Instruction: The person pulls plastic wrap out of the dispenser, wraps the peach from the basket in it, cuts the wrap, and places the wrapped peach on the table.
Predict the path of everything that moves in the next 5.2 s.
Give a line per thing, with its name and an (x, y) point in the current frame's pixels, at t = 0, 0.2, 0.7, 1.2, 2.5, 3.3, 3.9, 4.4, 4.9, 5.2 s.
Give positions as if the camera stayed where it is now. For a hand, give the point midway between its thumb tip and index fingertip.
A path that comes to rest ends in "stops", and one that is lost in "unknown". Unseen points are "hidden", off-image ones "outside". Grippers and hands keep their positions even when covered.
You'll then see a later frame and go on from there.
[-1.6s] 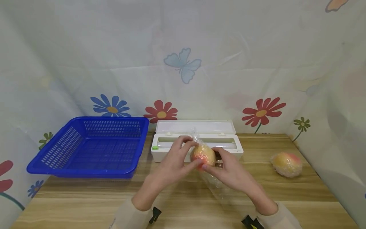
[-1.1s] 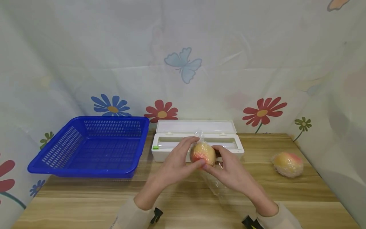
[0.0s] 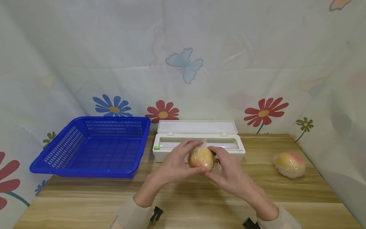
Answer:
peach in clear plastic wrap: (202, 159) (202, 160) (199, 162) (195, 151) (200, 149) (202, 151) (204, 155) stops
left hand: (207, 155) (207, 158) (205, 160) (199, 146) (201, 142) (204, 147) (206, 149) (209, 155) stops
right hand: (206, 159) (206, 160) (204, 162) (209, 155) (214, 145) (210, 150) (208, 153) (207, 157) (211, 153) (209, 154)

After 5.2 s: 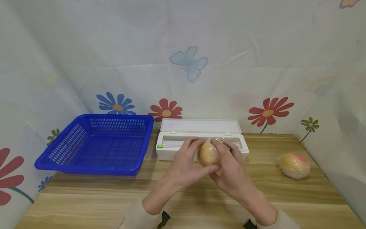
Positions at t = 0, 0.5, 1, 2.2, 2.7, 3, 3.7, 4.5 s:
peach in clear plastic wrap: (210, 155) (207, 152) (206, 148) (209, 155) (208, 153) (208, 154) (207, 148) (211, 148)
left hand: (214, 152) (211, 146) (208, 144) (212, 153) (210, 153) (211, 153) (209, 150) (202, 142)
right hand: (213, 153) (210, 155) (219, 144) (213, 156) (215, 150) (212, 153) (214, 152) (217, 149)

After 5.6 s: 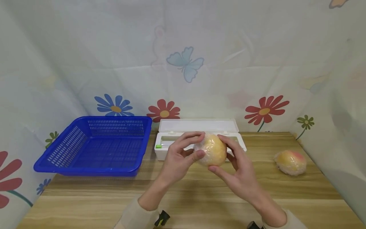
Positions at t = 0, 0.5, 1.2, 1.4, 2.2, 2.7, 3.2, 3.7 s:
peach in clear plastic wrap: (211, 150) (213, 152) (213, 157) (217, 159) (262, 175) (281, 184) (293, 186) (292, 186)
left hand: (207, 143) (205, 141) (204, 147) (206, 152) (189, 165) (174, 162) (161, 157) (152, 154)
right hand: (216, 151) (219, 152) (221, 159) (222, 159) (260, 167) (279, 176) (289, 176) (287, 177)

